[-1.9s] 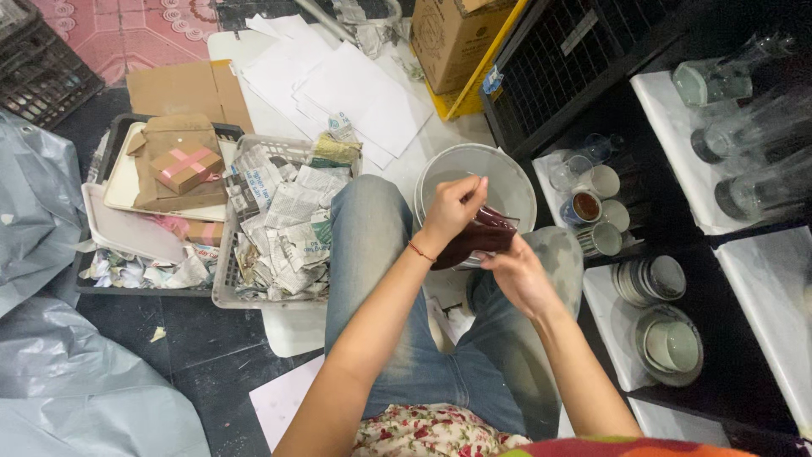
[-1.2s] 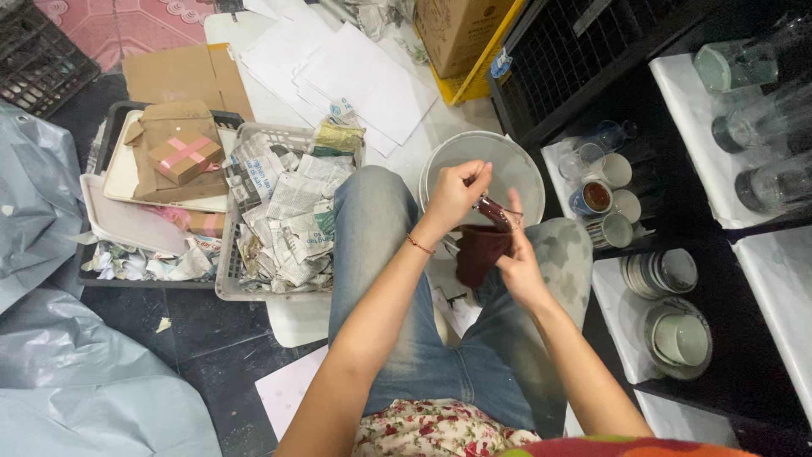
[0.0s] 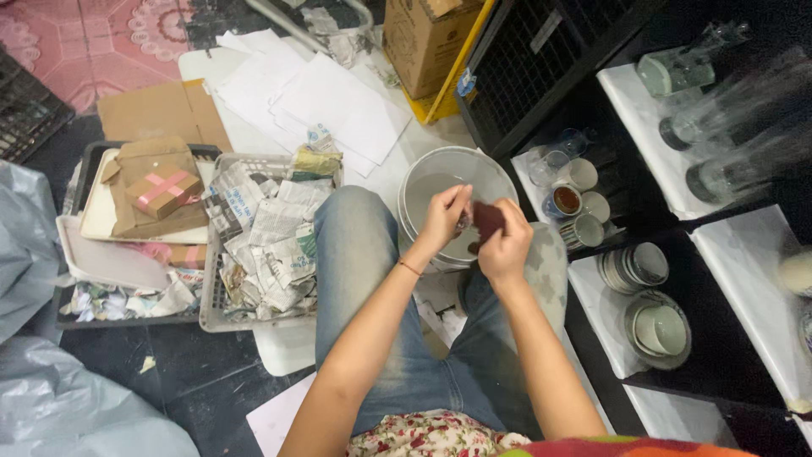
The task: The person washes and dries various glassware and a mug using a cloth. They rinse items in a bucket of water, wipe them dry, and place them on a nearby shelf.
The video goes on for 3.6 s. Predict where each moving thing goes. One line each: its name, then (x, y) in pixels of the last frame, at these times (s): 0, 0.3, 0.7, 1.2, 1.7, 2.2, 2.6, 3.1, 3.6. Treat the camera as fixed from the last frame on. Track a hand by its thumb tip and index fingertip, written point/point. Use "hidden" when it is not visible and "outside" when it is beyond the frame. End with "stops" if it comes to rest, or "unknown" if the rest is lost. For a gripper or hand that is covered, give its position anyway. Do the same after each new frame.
maroon cloth: (487, 222) (484, 236) (479, 229) (594, 150) (606, 108) (616, 113) (592, 181) (698, 331) outside
small clear stemmed glass: (463, 220) (467, 231) (495, 194) (623, 116) (622, 97) (622, 82) (622, 82) (622, 82) hidden
left hand: (469, 188)/(467, 211) (478, 207)/(470, 225) (472, 179)/(479, 193) (581, 128)/(584, 117) (599, 105)/(606, 91) (601, 106)/(603, 80) (567, 196)/(561, 177) (711, 330)/(744, 291) outside
right hand: (495, 220)/(488, 208) (496, 234)/(483, 214) (498, 223)/(515, 190) (607, 141)/(612, 118) (622, 90)/(625, 80) (632, 104)/(650, 80) (617, 174)/(619, 160) (635, 359)/(706, 338) outside

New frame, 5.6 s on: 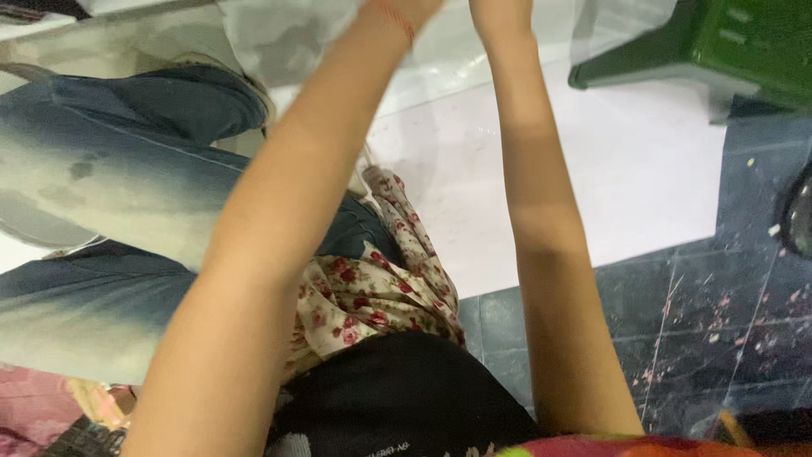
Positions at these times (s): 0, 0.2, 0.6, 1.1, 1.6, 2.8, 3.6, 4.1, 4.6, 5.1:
teal mug: hidden outside (508, 112) (150, 119) (76, 173) (234, 135) (229, 135) (195, 145) (222, 132) (222, 133)

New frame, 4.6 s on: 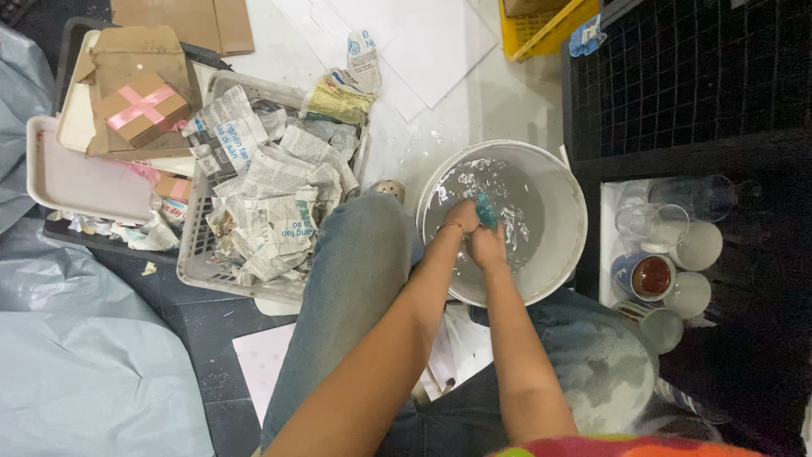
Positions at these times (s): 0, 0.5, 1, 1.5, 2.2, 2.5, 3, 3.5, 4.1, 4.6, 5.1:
teal mug: (485, 211) (485, 215) (483, 211) (484, 220) (487, 232) (504, 222) (518, 219) (542, 225) (535, 233) (550, 232) (549, 235)
left hand: (477, 214)/(477, 208) (487, 196)/(463, 203) (476, 190)/(463, 198) (489, 197)/(480, 190) (489, 206)/(475, 199) (504, 193)/(486, 176) (502, 171)/(505, 184) (522, 175)/(529, 191) (527, 179)/(530, 200) (532, 184)/(535, 200) (546, 191)/(538, 199)
right hand: (467, 240)/(469, 239) (506, 203)/(494, 212) (470, 218)/(470, 212) (501, 207)/(492, 209) (501, 217)/(487, 219) (521, 207)/(503, 205) (621, 249)/(607, 240) (566, 277)/(566, 255) (492, 280)/(511, 240) (526, 262)/(530, 242) (525, 259)/(524, 242)

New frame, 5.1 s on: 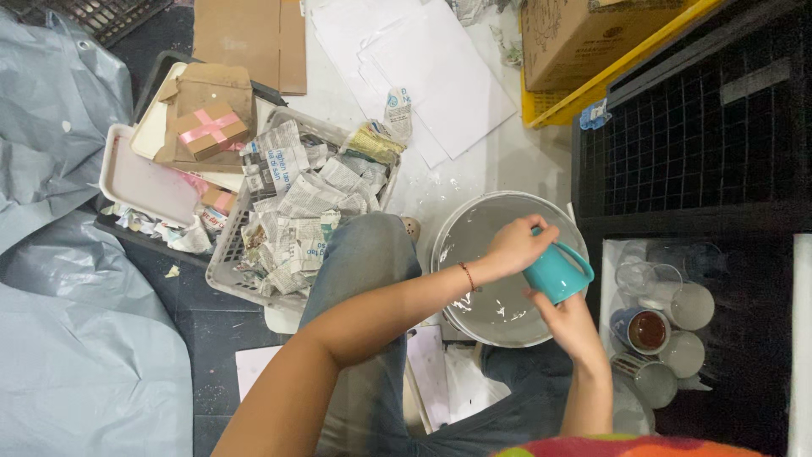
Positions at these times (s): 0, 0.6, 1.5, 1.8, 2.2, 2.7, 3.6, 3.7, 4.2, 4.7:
teal mug: (556, 270) (553, 263) (555, 261) (555, 265) (551, 260) (531, 257) (506, 256) (503, 255) (488, 252) (492, 252)
left hand: (555, 230)/(547, 239) (556, 221)/(548, 226) (556, 222)/(547, 227) (558, 222)/(549, 231) (551, 222)/(539, 223) (539, 247)/(519, 230) (501, 236)/(502, 235) (509, 240)/(505, 241) (485, 221)/(475, 229) (489, 226)/(485, 238)
right hand: (533, 290)/(533, 276) (527, 290)/(534, 277) (535, 288)/(536, 270) (522, 288)/(526, 281) (532, 279)/(536, 266) (559, 247)/(540, 256) (523, 258)/(514, 254) (520, 255)/(509, 249) (499, 239)/(483, 242) (504, 243)/(498, 255)

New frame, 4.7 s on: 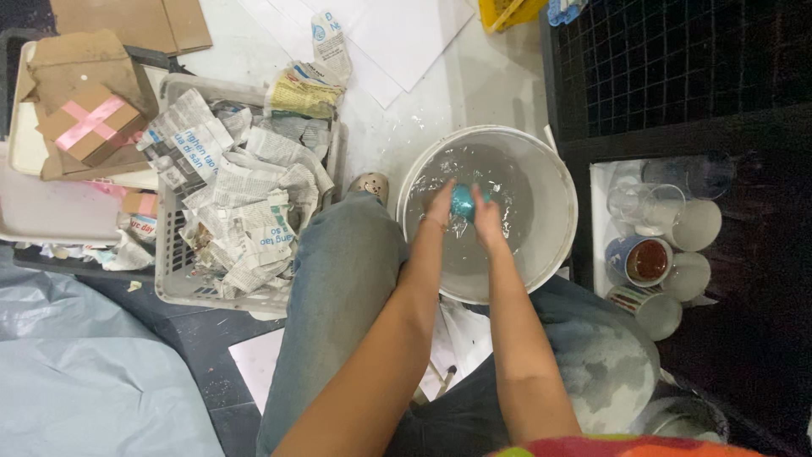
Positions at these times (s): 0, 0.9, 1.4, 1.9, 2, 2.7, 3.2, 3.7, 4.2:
teal mug: (464, 202) (475, 208) (498, 237) (510, 235) (509, 243) outside outside outside outside
left hand: (455, 175)/(454, 187) (490, 240)/(494, 208) (491, 280)/(476, 233) (510, 233)/(510, 234) (522, 238)/(520, 224) outside outside outside outside
right hand: (476, 189)/(471, 202) (499, 207)/(481, 214) (526, 238)/(519, 221) (506, 293)/(514, 255) (517, 319)/(536, 273) outside outside outside outside

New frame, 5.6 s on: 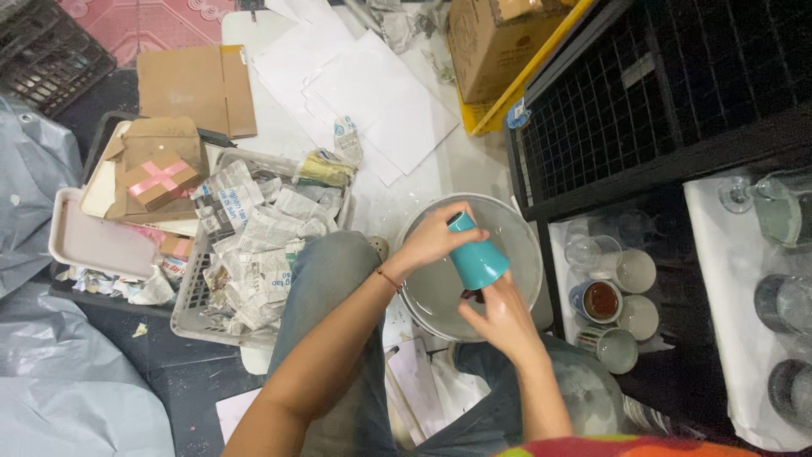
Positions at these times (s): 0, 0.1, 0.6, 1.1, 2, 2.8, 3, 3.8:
maroon cloth: (472, 294) (472, 293) (476, 295) (483, 265) (485, 286) (504, 246) (512, 248) (517, 255)
teal mug: (476, 256) (477, 254) (483, 256) (470, 231) (482, 244) (475, 243) (485, 256) (490, 258)
left hand: (485, 234)/(469, 229) (485, 236)/(470, 232) (492, 229)/(475, 220) (465, 202)/(458, 203) (490, 218)/(474, 207) (473, 205)/(483, 224) (482, 224)/(475, 224) (489, 222)/(487, 222)
right hand: (464, 302)/(473, 286) (460, 298)/(470, 284) (466, 292)/(470, 276) (477, 274)/(494, 254) (489, 260)/(487, 263) (493, 272)/(521, 237) (502, 263)/(503, 232) (524, 274)/(517, 248)

